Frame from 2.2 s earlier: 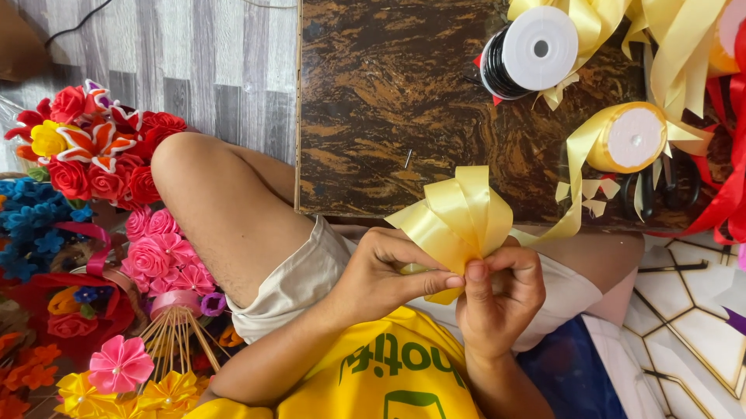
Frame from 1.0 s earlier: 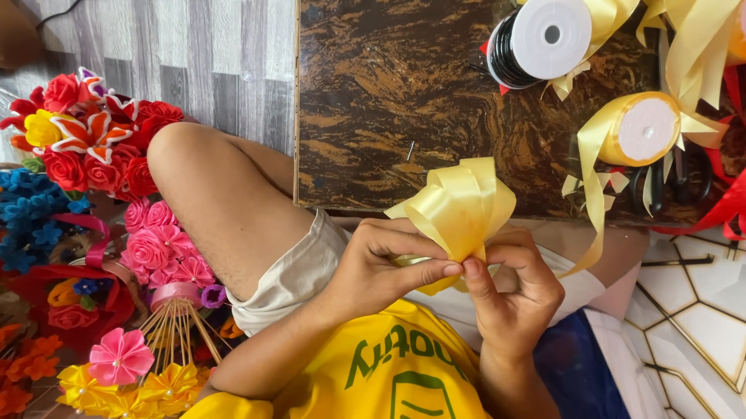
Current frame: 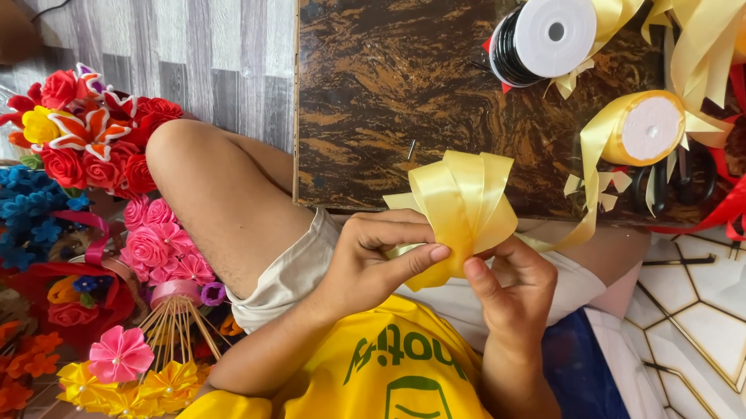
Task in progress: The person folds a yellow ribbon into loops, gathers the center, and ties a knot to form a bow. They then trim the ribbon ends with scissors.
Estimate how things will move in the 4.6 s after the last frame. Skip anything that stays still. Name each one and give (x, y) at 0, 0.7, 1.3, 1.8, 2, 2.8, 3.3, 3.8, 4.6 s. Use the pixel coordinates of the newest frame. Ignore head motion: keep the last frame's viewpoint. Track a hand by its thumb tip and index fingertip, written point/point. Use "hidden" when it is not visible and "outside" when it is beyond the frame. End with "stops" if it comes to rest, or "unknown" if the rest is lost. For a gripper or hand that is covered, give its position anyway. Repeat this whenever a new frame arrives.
yellow satin ribbon bow: (462, 219) (465, 212) (426, 193) (317, 140) (286, 126) (48, 244) (11, 280) (368, 203) (434, 221)
yellow ribbon spool: (646, 129) (646, 129) (646, 129) (646, 129) (646, 129) (644, 128) (655, 123) (628, 102) (628, 102)
left hand: (453, 254)/(451, 251) (456, 256)/(454, 251) (416, 224)/(420, 206) (311, 174)/(309, 153) (280, 163)/(280, 142) outside (27, 249)/(28, 238) (361, 251)/(362, 224) (428, 240)/(423, 231)
right hand: (470, 261)/(475, 255) (464, 252)/(463, 244) (436, 277)/(450, 283) (437, 313)/(452, 308) (459, 338)/(484, 331) (617, 138)/(665, 116) (673, 181)/(645, 137) (400, 315)/(394, 237) (474, 267)/(446, 255)

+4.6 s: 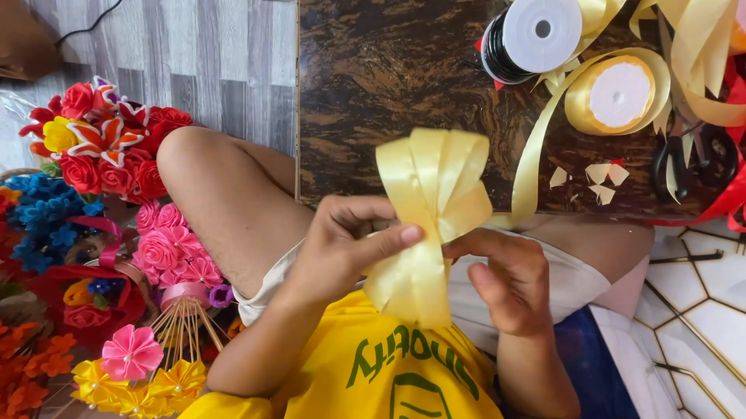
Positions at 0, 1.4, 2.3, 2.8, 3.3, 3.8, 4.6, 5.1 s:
yellow satin ribbon bow: (431, 215) (458, 212) (467, 207) (480, 215) (484, 220) (468, 264) (448, 288) (464, 277)
left hand: (425, 234)/(421, 226) (440, 223)/(448, 208) (454, 226)/(454, 212) (452, 230)/(452, 221) (465, 246)/(441, 164) (460, 299)/(471, 197) (432, 311)/(452, 204) (418, 277)/(417, 275)
right hand: (472, 260)/(444, 249) (462, 278)/(496, 240) (465, 255)/(456, 244) (455, 235)/(453, 217) (470, 251)/(471, 233) (462, 284)/(478, 262) (489, 266)/(478, 283) (528, 277)/(564, 227)

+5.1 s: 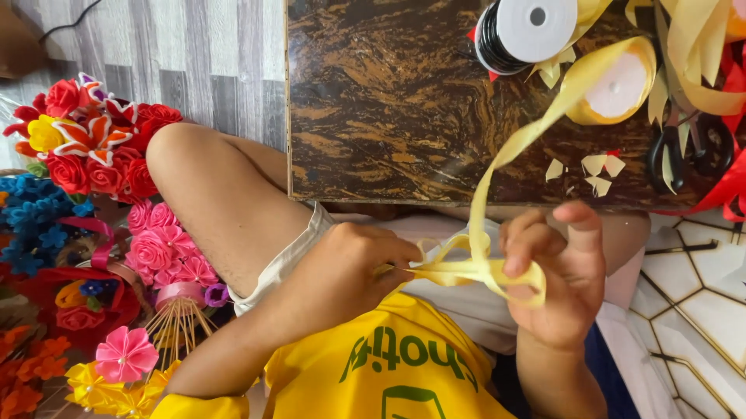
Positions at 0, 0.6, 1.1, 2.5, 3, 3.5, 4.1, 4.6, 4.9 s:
yellow satin ribbon bow: (460, 270) (271, 176) (367, 191) (462, 196) (453, 215) (467, 208) (470, 195) (470, 196) (476, 193)
yellow ribbon spool: (608, 85) (615, 79) (646, 86) stops
left hand: (415, 271)/(413, 269) (216, 170)/(222, 192) (302, 193)/(305, 188) (454, 226)/(452, 197) (456, 262)/(449, 238) (455, 259)/(450, 242) (463, 256)/(451, 227) (465, 249)/(455, 221) (459, 244)/(446, 221)
right hand: (526, 269)/(561, 218) (603, 121)/(631, 94) (563, 190)/(548, 156) (461, 241)/(467, 235) (457, 268)/(470, 231) (460, 269)/(469, 245) (461, 242)/(472, 221) (462, 246)/(472, 227) (467, 246)/(477, 230)

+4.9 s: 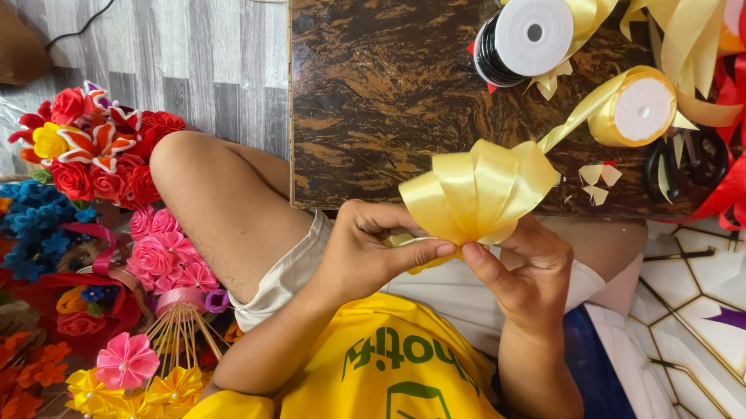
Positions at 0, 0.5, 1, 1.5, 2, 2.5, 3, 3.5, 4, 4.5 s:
yellow satin ribbon bow: (474, 204) (472, 209) (459, 199) (293, 161) (175, 137) (179, 122) (135, 121) (122, 134) (119, 179) (116, 190)
black-handled scissors: (678, 136) (678, 136) (678, 136) (678, 136) (678, 136) (640, 179) (660, 225) (457, 247) (445, 199) (445, 193)
left hand: (458, 254)/(445, 231) (460, 255)/(455, 231) (457, 238)/(453, 222) (305, 212)/(293, 187) (181, 188)/(173, 158) (185, 163)/(178, 136) (156, 166)/(154, 146) (138, 184)/(133, 160) (129, 220)/(121, 191) (121, 231)/(113, 203)
right hand: (466, 256)/(476, 240) (463, 253)/(467, 242) (454, 246)/(460, 236) (567, 178)/(572, 165) (665, 175)/(699, 146) (620, 235)/(665, 182) (604, 288)/(660, 239) (470, 309)/(448, 271) (466, 247)/(438, 224) (462, 237)/(438, 222)

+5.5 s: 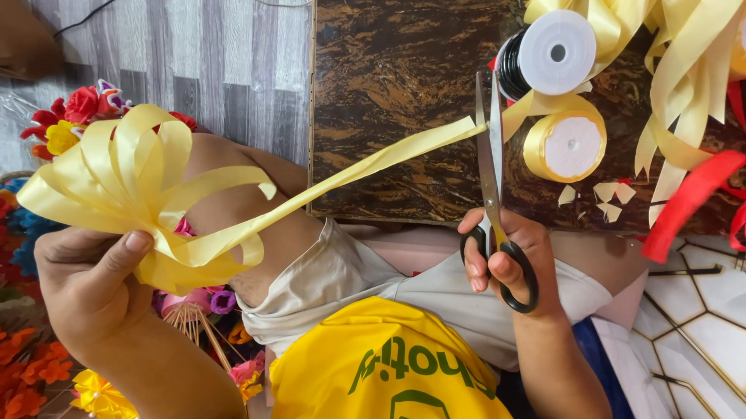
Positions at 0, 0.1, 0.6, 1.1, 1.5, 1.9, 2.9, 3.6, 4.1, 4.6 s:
yellow satin ribbon bow: (138, 200) (137, 201) (185, 215) (328, 169) (374, 205) (457, 226) (466, 231) (402, 198) (426, 202) (437, 205)
black-handled scissors: (492, 207) (491, 207) (553, 241) (686, 164) stops
left hand: (144, 237)/(131, 210) (144, 238)/(131, 211) (185, 255)/(177, 234) (313, 188)/(318, 176) (356, 237)/(364, 213) (461, 263)/(452, 257) (465, 272)/(462, 256) (397, 227)/(391, 222) (425, 233)/(419, 216) (434, 235)/(433, 228)
right hand: (496, 262)/(463, 230) (494, 260)/(462, 230) (517, 269)/(544, 214) (666, 209)/(714, 173) (596, 253)/(592, 262) (472, 275)/(452, 256) (462, 269)/(462, 256) (444, 283)/(440, 254) (444, 289)/(449, 279) (446, 302)/(455, 283)

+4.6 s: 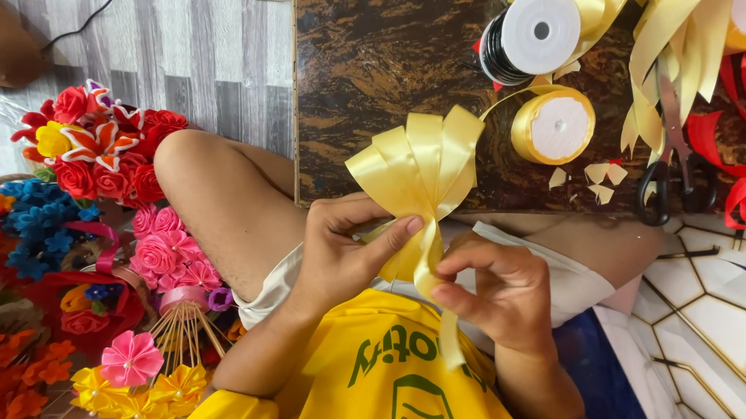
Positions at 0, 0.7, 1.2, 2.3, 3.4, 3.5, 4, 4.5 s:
yellow satin ribbon bow: (422, 192) (419, 199) (425, 189) (433, 194) (435, 213) (439, 216) (439, 213) (453, 210)
left hand: (419, 222)/(419, 215) (420, 227)/(416, 210) (438, 236)/(432, 223) (441, 250)/(432, 234) (433, 256)/(432, 247) (434, 260)/(434, 252) (436, 251)/(434, 245) (446, 247)/(436, 250)
right hand: (434, 289)/(443, 270) (439, 279)/(444, 269) (455, 232)/(458, 243) (443, 245)/(444, 242) (458, 260)/(451, 253) (460, 267)/(457, 259) (468, 269)/(449, 257) (473, 259)/(458, 255)

